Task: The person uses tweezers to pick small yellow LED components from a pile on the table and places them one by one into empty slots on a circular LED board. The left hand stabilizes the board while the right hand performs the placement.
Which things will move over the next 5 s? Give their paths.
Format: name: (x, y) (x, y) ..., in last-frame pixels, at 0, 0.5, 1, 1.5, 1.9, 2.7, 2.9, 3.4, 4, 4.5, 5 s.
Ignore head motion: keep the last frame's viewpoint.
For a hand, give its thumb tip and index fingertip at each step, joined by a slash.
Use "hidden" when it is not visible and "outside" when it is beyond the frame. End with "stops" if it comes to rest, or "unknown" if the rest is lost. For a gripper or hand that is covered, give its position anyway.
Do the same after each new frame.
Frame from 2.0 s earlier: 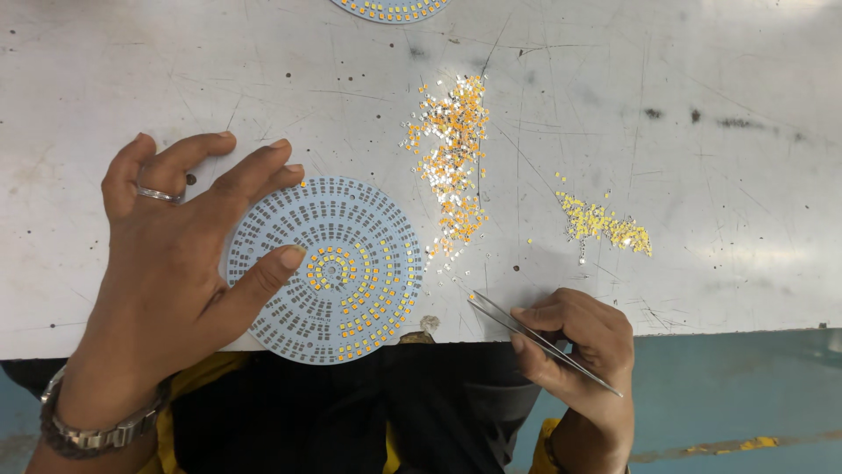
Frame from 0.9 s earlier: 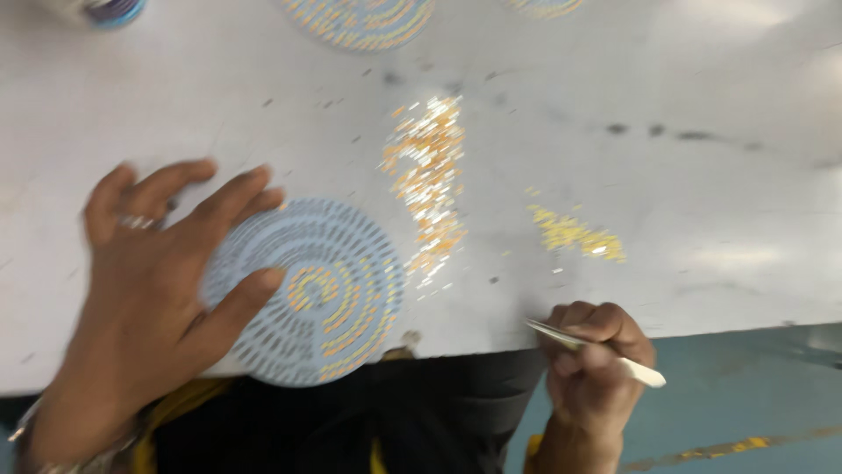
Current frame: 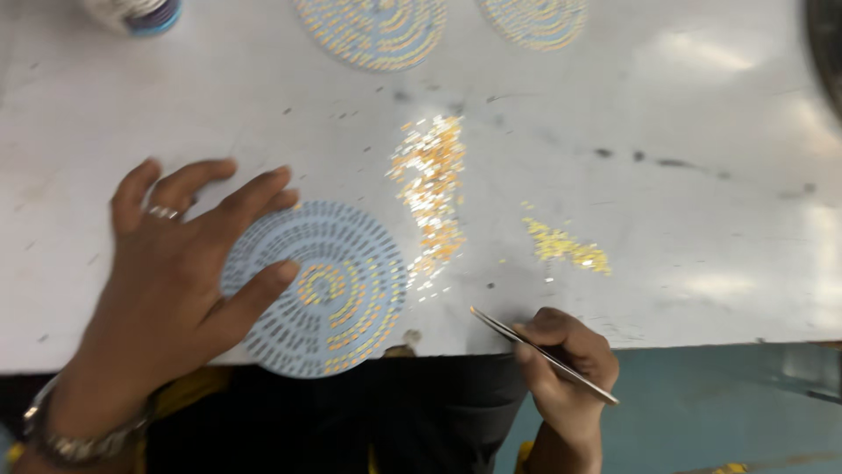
metal tweezers: (545, 355) (522, 360) (520, 363) (514, 365) (506, 359) (507, 327) (510, 318) (498, 319) (503, 324) (487, 329) (499, 325)
small yellow LED chip: (472, 309) (450, 309) (450, 309) (450, 309) (428, 318) hidden hidden hidden hidden hidden hidden
right hand: (515, 342)/(524, 338) (490, 343)/(505, 334) (488, 342)/(505, 336) (483, 348)/(499, 339) (472, 350)/(482, 336) (474, 324)/(479, 309) (482, 307)/(489, 298) (467, 312)/(477, 298) (468, 316)/(478, 302) (461, 333)/(459, 315) (470, 328)/(473, 311)

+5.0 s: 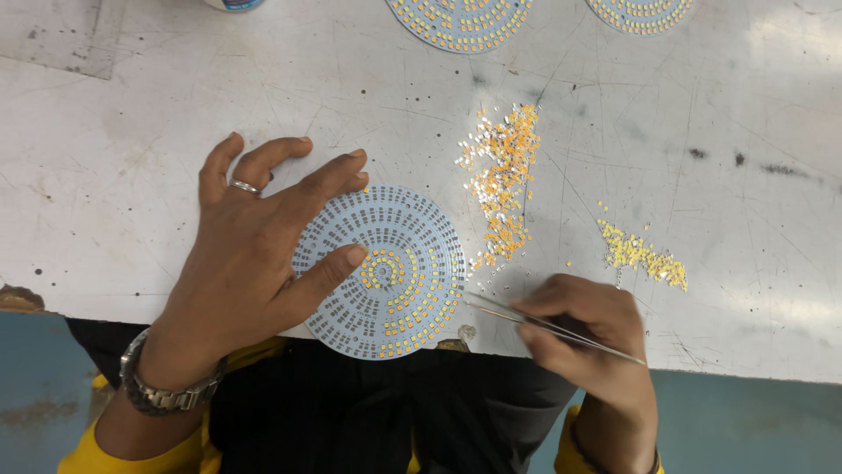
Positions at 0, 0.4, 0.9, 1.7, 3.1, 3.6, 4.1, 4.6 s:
metal tweezers: (555, 329) (577, 385) (481, 369) (556, 358) (535, 335) (535, 333) (504, 347) (484, 366)
partly filled round LED board: (379, 271) (378, 270) (327, 241) (364, 257) stops
left hand: (365, 253)/(358, 158) (326, 203)/(284, 107) (317, 180)/(262, 88) (344, 233)/(313, 121) (347, 242)/(320, 132) (349, 242)/(325, 132) (361, 238)/(333, 126) (364, 236)/(336, 126)
right hand: (523, 328)/(528, 312) (575, 389)/(559, 372) (478, 369)/(464, 354) (531, 331)/(543, 325) (507, 312)/(522, 303) (507, 311)/(523, 301) (473, 330)/(485, 320) (456, 340)/(471, 335)

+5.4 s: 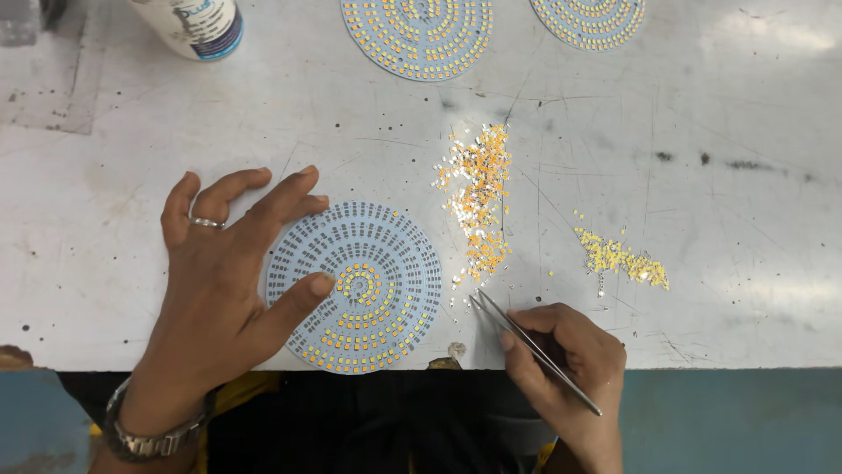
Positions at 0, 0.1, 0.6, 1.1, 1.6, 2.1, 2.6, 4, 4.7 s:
metal tweezers: (538, 353) (537, 354) (532, 346) (517, 376) (480, 411) (535, 394) (540, 340) (534, 349) (542, 349)
right hand: (511, 334)/(525, 321) (505, 330)/(519, 322) (503, 325)/(516, 313) (481, 355)/(493, 344) (452, 385)/(473, 387) (507, 366)/(524, 361) (517, 321)/(526, 307) (501, 329)/(512, 313) (512, 333)/(520, 318)

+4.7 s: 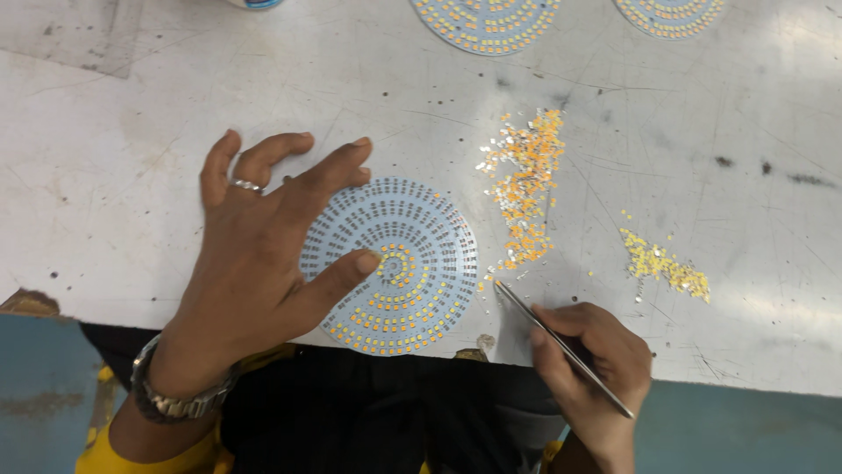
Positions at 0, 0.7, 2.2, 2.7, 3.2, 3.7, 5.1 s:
metal tweezers: (564, 349) (514, 371) (547, 347) (546, 345) (514, 333) (573, 340) (533, 383)
right hand: (535, 330)/(545, 315) (481, 347)/(494, 336) (516, 330)/(530, 314) (511, 329)/(517, 312) (476, 323)/(481, 303) (537, 317)/(547, 307) (498, 362)/(510, 346)

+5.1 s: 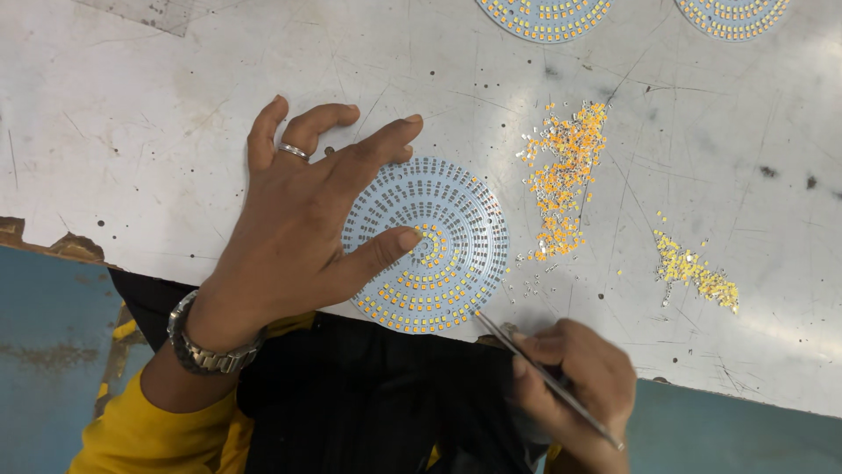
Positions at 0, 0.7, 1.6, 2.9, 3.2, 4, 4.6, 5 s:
metal tweezers: (549, 379) (602, 331) (577, 333) (545, 345) (605, 329) (585, 336) (580, 331) (569, 337)
right hand: (514, 355)/(528, 341) (574, 311)/(579, 303) (547, 314)/(559, 302) (504, 329)/(518, 316) (565, 297)/(573, 287) (549, 316)/(559, 306) (547, 312)/(560, 301) (532, 318)/(541, 303)

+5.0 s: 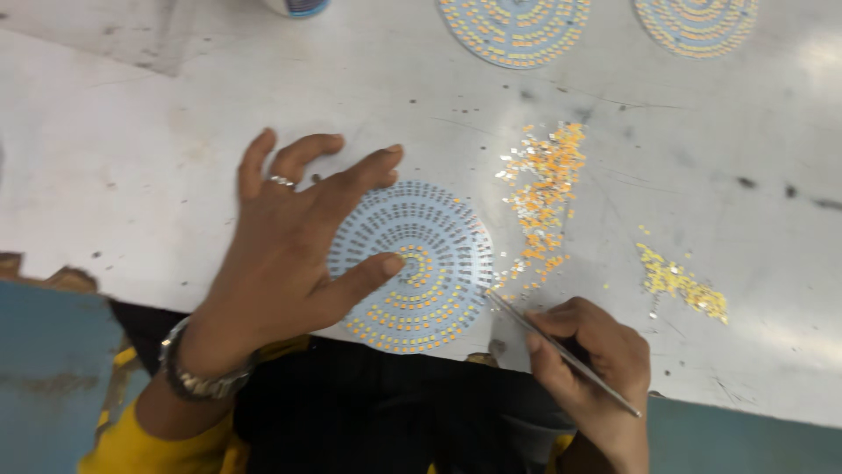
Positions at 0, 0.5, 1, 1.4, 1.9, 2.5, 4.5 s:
metal tweezers: (563, 353) (528, 333) (594, 352) (572, 342) (565, 342) (573, 348) (548, 354)
left hand: (403, 262)/(391, 153) (410, 265)/(396, 149) (402, 266)/(390, 157) (397, 265)/(385, 157) (396, 263)/(383, 156) (399, 266)/(386, 156) (383, 269)/(374, 166)
right hand: (526, 334)/(535, 319) (494, 329)/(499, 305) (556, 333)/(564, 320) (538, 325)/(546, 312) (530, 327)/(540, 308) (535, 333)/(547, 318) (497, 345)/(502, 324)

